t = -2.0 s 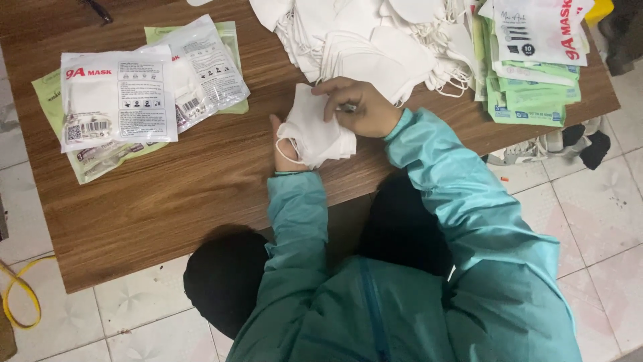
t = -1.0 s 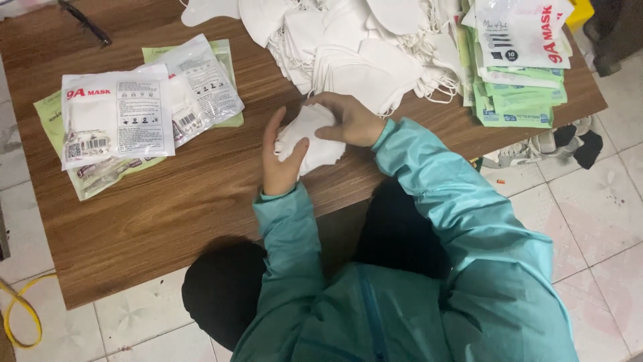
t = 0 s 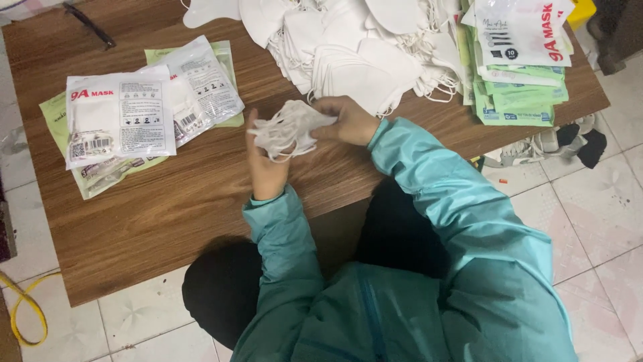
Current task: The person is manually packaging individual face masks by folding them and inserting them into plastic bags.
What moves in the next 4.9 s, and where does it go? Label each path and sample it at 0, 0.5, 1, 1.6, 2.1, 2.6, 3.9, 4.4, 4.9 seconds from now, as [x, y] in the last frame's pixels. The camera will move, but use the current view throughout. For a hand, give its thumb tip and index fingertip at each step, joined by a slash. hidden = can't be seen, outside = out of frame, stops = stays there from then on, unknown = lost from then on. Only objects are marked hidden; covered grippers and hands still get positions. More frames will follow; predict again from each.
stack of white face masks: [291, 129] [295, 134] [290, 130] [296, 129] [279, 128] [198, 141] [128, 215] [269, 148] [320, 117]
white 9A MASK plastic bag: [523, 32] [523, 32] [523, 32] [523, 32] [523, 32] [522, 50] [265, 174] stops
left hand: [298, 141]/[251, 111] [310, 145]/[259, 110] [304, 141]/[268, 119] [305, 147]/[298, 134] [295, 145]/[281, 130] [230, 157]/[230, 140] [185, 224]/[182, 201] [280, 173]/[278, 165] [286, 157]/[261, 135]
right hand: [311, 132]/[307, 117] [298, 149]/[292, 106] [309, 144]/[300, 112] [297, 145]/[295, 107] [419, 71]/[412, 50] [469, 72]/[487, 54] [231, 145]/[219, 137] [290, 119]/[275, 131] [324, 116]/[314, 101]

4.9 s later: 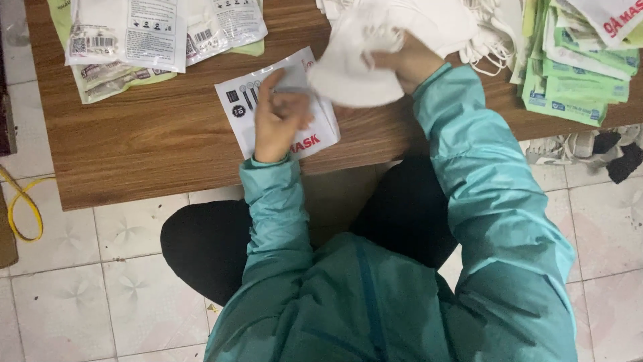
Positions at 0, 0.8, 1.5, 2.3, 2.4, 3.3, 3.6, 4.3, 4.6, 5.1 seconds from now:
stack of white face masks: [357, 65] [318, 88] [322, 96] hidden hidden hidden hidden hidden hidden hidden
white 9A MASK plastic bag: [277, 109] [269, 117] [264, 115] [296, 93] [303, 92] [270, 84] [233, 69] [178, 11] outside outside
left hand: [309, 104]/[286, 73] [320, 99]/[308, 81] [280, 94]/[281, 89] [334, 90]/[335, 81] [349, 95]/[351, 89] [263, 92]/[256, 87] [231, 97]/[219, 87] [238, 96]/[211, 89] [278, 81]/[264, 67] [331, 73]/[332, 62]
right hand: [362, 64]/[354, 44] [318, 86]/[310, 62] [325, 88]/[323, 69] [313, 84]/[308, 78] [318, 78]/[314, 72] [334, 39]/[336, 34] [301, 79]/[295, 71] [246, 11]/outside outside [402, 32]/outside

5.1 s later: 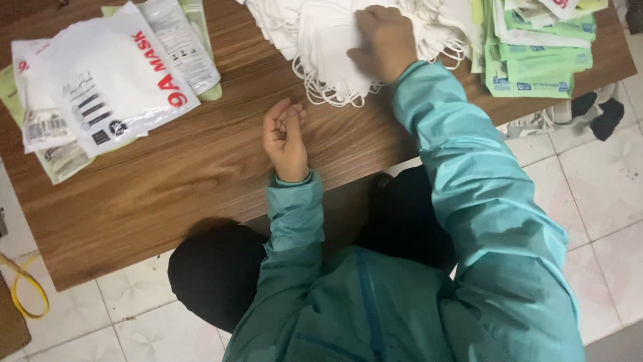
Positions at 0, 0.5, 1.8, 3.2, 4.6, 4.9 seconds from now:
left hand: [290, 112]/[287, 102] [290, 114]/[288, 105] [272, 114]/[279, 106] [268, 114]/[271, 106] stops
right hand: [351, 53]/[359, 20] [350, 54]/[350, 38] [334, 59]/[343, 34] [299, 90]/[300, 88] [342, 57]/[345, 28] [339, 43]/[344, 38]

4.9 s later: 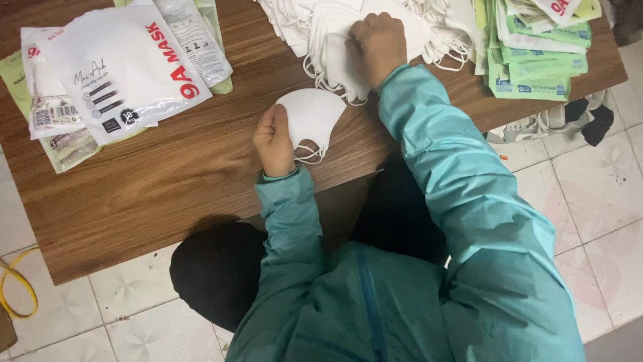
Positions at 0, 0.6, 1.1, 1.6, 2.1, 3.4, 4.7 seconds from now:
white face mask: [348, 60] [321, 105] hidden hidden hidden hidden hidden
right hand: [351, 41]/[356, 36] [316, 81]/[317, 79] [306, 99]/[309, 96] [305, 91]/[305, 89] [347, 57]/[348, 26] [346, 57]/[353, 38] [349, 47]/[351, 42]

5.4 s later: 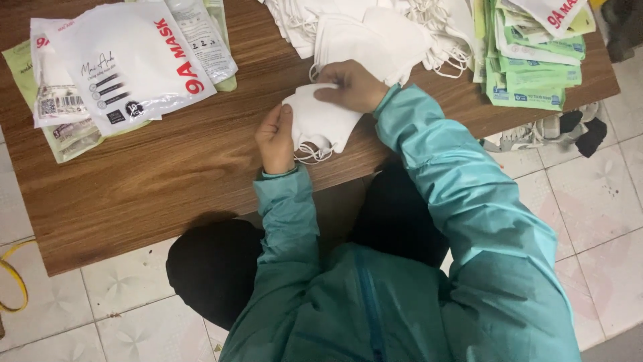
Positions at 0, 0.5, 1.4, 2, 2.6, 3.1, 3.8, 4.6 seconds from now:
white face mask: hidden hidden [346, 57] [346, 60] [348, 69] [348, 69] [333, 104] [330, 118]
right hand: [316, 94]/[317, 91] [309, 101]/[308, 97] [356, 66]/[358, 32] [356, 61]/[359, 41] [361, 69]/[359, 56] [352, 64]/[352, 56] [327, 85]/[329, 81] [317, 104]/[318, 101]

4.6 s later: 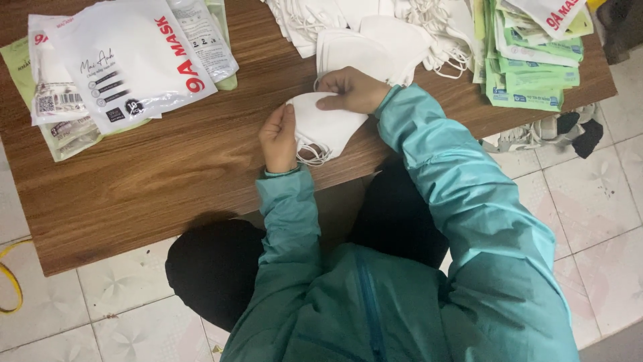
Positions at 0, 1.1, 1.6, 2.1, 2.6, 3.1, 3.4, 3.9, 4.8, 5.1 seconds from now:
stack of white face masks: [320, 126] [316, 120] [319, 116] [318, 115] [317, 114] [306, 117] [308, 122] [316, 120] stops
white face mask: [352, 52] [352, 52] [352, 52] [352, 52] [341, 60] [332, 59] [323, 105] hidden hidden hidden
right hand: [318, 105]/[318, 102] [309, 113]/[310, 93] [319, 80]/[324, 68] [353, 72]/[356, 39] [357, 61]/[359, 53] [341, 41]/[346, 41] [317, 89]/[319, 87] [314, 90]/[315, 87] [351, 77]/[354, 33] [352, 75]/[353, 30]

